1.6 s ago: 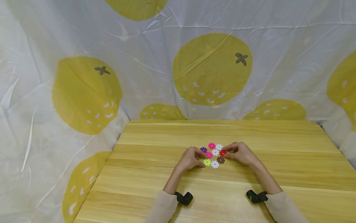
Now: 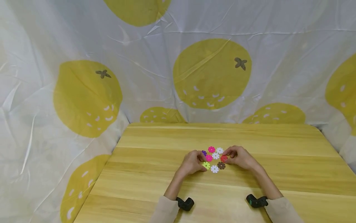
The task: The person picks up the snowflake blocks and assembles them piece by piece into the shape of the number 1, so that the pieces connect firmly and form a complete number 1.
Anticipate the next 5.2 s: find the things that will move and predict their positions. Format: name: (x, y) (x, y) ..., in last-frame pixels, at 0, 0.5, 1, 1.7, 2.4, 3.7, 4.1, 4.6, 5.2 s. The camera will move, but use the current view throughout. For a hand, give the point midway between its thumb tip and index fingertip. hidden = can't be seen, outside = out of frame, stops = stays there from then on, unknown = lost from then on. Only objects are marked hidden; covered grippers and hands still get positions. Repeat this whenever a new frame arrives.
yellow snowflake block: (206, 165) (206, 162) (207, 159) (208, 161) (209, 160) (209, 157) stops
red snowflake block: (224, 159) (225, 157) (219, 156) (215, 157) stops
left hand: (203, 167) (202, 161) (204, 158) (206, 159) (206, 159) (205, 156) stops
right hand: (221, 159) (221, 156) (216, 157) (212, 159) (211, 159) (211, 156) stops

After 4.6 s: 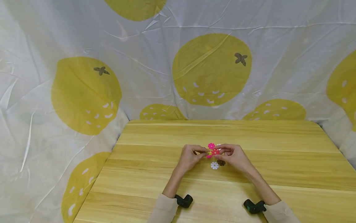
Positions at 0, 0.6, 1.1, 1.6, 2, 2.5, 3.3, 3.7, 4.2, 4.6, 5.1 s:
yellow snowflake block: (210, 154) (210, 153) (211, 152) (210, 152) (211, 152) (211, 150) (211, 150) (208, 149) (206, 150) (203, 151) (201, 152)
red snowflake block: (215, 152) (215, 152) (216, 152) (216, 151) (216, 150) (216, 149) (216, 149) (214, 149) (212, 149) (209, 151) (207, 152)
right hand: (211, 154) (212, 153) (212, 153) (212, 152) (212, 151) (212, 150) (211, 150) (212, 150) (211, 150) (215, 154) (217, 159)

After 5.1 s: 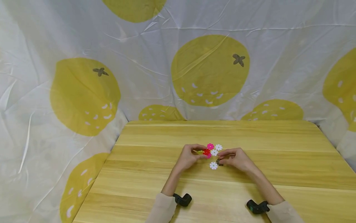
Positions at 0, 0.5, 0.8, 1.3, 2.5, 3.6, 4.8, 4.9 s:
white snowflake block: (214, 165) (213, 165) (214, 164) (215, 159) (213, 155) (213, 153) (210, 153) (209, 152)
right hand: (216, 160) (209, 166) (210, 166) (212, 159) (210, 154) (211, 152) stops

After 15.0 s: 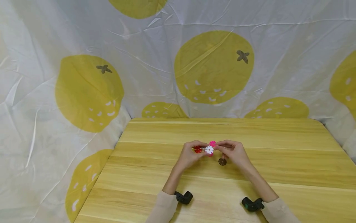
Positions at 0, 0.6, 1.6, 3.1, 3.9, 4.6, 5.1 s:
white snowflake block: hidden (223, 145) (222, 152) (213, 148) stops
right hand: (213, 146) (220, 145) (219, 150) (211, 147) stops

